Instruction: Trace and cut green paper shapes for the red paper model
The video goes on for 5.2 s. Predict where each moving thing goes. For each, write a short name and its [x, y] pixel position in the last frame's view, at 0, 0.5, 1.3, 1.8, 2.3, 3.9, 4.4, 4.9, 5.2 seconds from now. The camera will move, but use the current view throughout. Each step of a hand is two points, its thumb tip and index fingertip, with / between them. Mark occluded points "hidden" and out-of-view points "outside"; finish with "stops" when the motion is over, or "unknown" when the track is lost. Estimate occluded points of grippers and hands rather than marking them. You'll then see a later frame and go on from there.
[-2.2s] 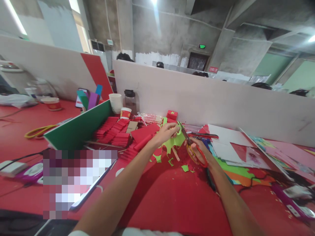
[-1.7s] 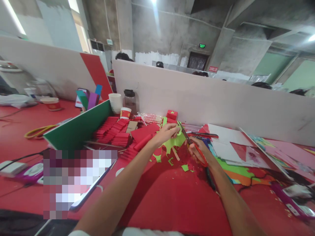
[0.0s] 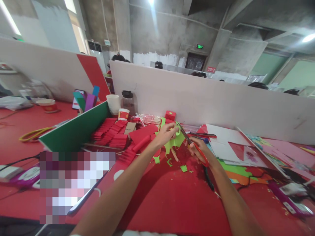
green paper sheet with cutouts: [174, 141] [174, 141] [174, 142] [173, 143] [180, 153] [184, 172] [186, 166] [208, 141] [214, 154]
red-handled scissors: [192, 145] [193, 145] [192, 145] [193, 146] [198, 141] hidden [194, 165] stops
right hand: [189, 144]/[186, 147] [189, 145]/[186, 147] [187, 145]/[188, 148] [185, 148]/[189, 150] [190, 140]/[191, 142] [179, 153]/[181, 144] [185, 143]/[184, 141] [213, 136]/[214, 133] [217, 139]/[220, 132]

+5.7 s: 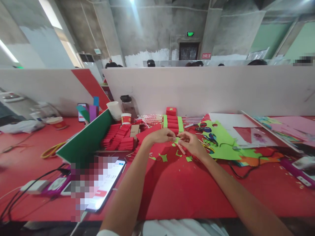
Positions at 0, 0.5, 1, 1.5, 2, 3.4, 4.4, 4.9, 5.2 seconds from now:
red paper tube: hidden hidden [164, 132] [177, 136] [178, 135] [170, 132] [176, 133] [178, 134] [180, 135]
small green paper circle: [176, 140] [168, 152] stops
small green paper circle: [177, 140] [177, 139] [180, 135] [182, 132] [180, 134] [174, 143] [180, 134] [182, 134] [184, 132]
left hand: [176, 140]/[173, 144] [164, 142]/[163, 142] [166, 138]/[164, 137] [185, 143]/[185, 141] [183, 140]/[187, 138] [170, 119]/[168, 123] [179, 125]/[179, 130] unknown
right hand: [178, 141]/[177, 138] [177, 142]/[178, 143] [182, 137]/[182, 137] [187, 137]/[184, 135] [186, 140]/[179, 137] [176, 143]/[177, 142] [185, 141]/[180, 138] [185, 141]/[182, 137] [188, 138]/[184, 135]

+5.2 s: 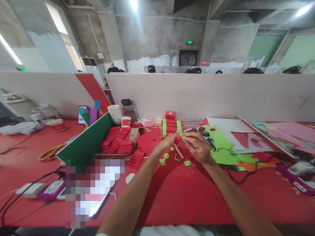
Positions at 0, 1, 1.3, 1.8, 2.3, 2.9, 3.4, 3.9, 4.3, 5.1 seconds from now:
red paper tube: [178, 139] [171, 132] [168, 132] [171, 136] [169, 141] [167, 141] [166, 142] [166, 140] [173, 141] [170, 146]
pink pen: [178, 151] [178, 151] [178, 151] [178, 151] [178, 151] [178, 151] [179, 152] [179, 149] [188, 145] [179, 143]
small green paper circle: [183, 136] [185, 135] [173, 165] stops
left hand: [183, 131]/[182, 141] [180, 137]/[173, 138] [178, 138]/[170, 140] [178, 141]/[171, 143] [174, 145]/[168, 146] [170, 145]/[166, 145] [168, 147]/[163, 147] [169, 145]/[166, 145] [179, 147]/[175, 148] [173, 153]/[167, 151]
right hand: [186, 142]/[182, 139] [186, 136]/[186, 136] [173, 163]/[172, 165] [188, 145]/[187, 144] [197, 147]/[197, 145] [189, 146]/[188, 144] [182, 155]/[179, 150] [183, 147]/[180, 146] [182, 140]/[180, 143] unknown

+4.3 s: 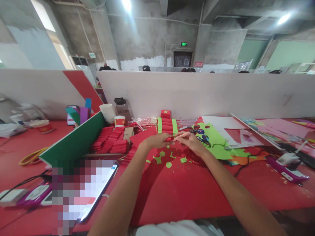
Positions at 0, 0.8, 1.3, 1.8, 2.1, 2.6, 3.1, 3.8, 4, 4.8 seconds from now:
pink pen: [182, 136] [175, 135] [171, 135] [182, 134] [178, 139] [177, 148] [180, 141] [182, 136] [186, 130] [183, 133]
left hand: [175, 144]/[171, 146] [169, 151]/[163, 150] [168, 154]/[165, 150] [176, 147]/[172, 147] [177, 147]/[173, 147] [165, 145]/[163, 147] [169, 147]/[166, 147] [175, 141]/[172, 142] [174, 139]/[170, 141] [174, 137]/[171, 141]

